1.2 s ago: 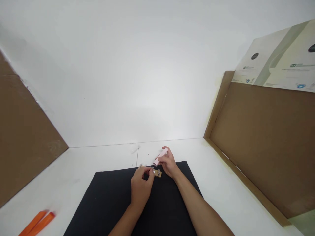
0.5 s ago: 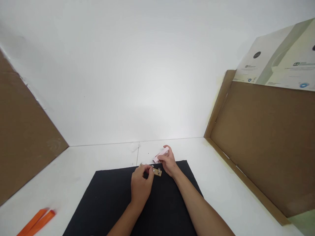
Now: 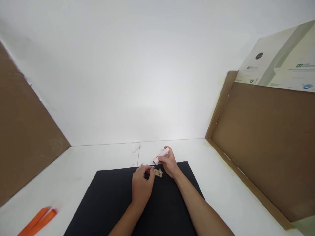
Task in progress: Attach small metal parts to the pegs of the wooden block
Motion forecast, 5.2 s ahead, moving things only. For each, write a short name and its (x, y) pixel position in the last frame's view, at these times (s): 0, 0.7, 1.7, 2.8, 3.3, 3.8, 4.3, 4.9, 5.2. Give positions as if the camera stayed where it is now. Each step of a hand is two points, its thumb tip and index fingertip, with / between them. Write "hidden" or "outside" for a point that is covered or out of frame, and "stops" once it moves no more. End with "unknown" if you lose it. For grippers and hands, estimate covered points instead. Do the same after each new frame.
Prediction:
right hand: (159, 158)/(165, 148) (159, 157)/(165, 148) (160, 160)/(164, 149) (159, 157)/(165, 148) (160, 158)/(165, 148) (159, 160)/(163, 149) (162, 157)/(165, 148) (165, 153)/(167, 148) (161, 156)/(167, 147)

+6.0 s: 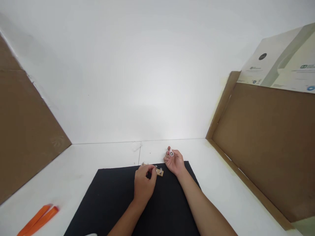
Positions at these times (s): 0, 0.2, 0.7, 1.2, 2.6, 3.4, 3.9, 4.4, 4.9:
pink electric screwdriver: (170, 153) (168, 153) (164, 155) stops
right hand: (171, 150)/(169, 148) (166, 153)/(169, 147) (162, 157)/(167, 147) (166, 154)/(169, 147) (162, 156)/(168, 147) (160, 159)/(166, 148) (162, 156)/(167, 148) stops

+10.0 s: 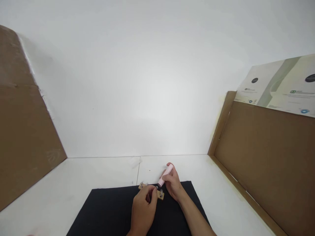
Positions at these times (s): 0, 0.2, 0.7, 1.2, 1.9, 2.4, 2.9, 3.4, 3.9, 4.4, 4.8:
right hand: (163, 178)/(167, 165) (164, 176)/(168, 165) (164, 177)/(167, 165) (163, 175)/(168, 164) (164, 175)/(168, 165) (164, 175)/(168, 164) (164, 175)/(168, 165) (165, 174)/(168, 164) (166, 173)/(169, 164) (164, 171)/(170, 164) (164, 174)/(170, 165)

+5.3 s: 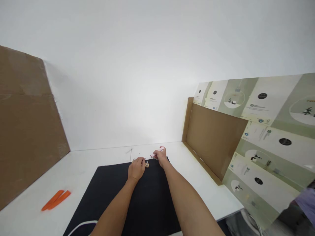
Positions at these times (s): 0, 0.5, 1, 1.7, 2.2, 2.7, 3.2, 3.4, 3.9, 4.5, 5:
pink electric screwdriver: (157, 153) (158, 156) (166, 163) stops
left hand: (143, 160)/(144, 160) (144, 162)/(145, 163) (146, 163)/(147, 164) (152, 167)/(152, 167) (151, 166)/(151, 165) (143, 163)/(144, 163) (143, 161)/(144, 161) (145, 161)/(145, 161) (145, 161)/(144, 161) (145, 162)/(144, 163) (150, 170)/(149, 169)
right hand: (155, 152)/(160, 147) (155, 155)/(161, 150) (163, 158)/(168, 158) (162, 161)/(169, 158) stops

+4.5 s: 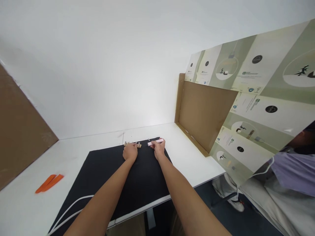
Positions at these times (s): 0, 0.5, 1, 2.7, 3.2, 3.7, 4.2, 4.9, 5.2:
pink electric screwdriver: (156, 142) (155, 142) (155, 142) hidden (154, 135) (152, 139) stops
left hand: (136, 144)/(136, 144) (141, 150)/(141, 149) (144, 150)/(141, 144) (147, 152)/(145, 150) (146, 149)/(144, 149) (144, 147)/(143, 148) (144, 147)/(142, 149) (142, 147)/(143, 150) (142, 148)/(143, 151)

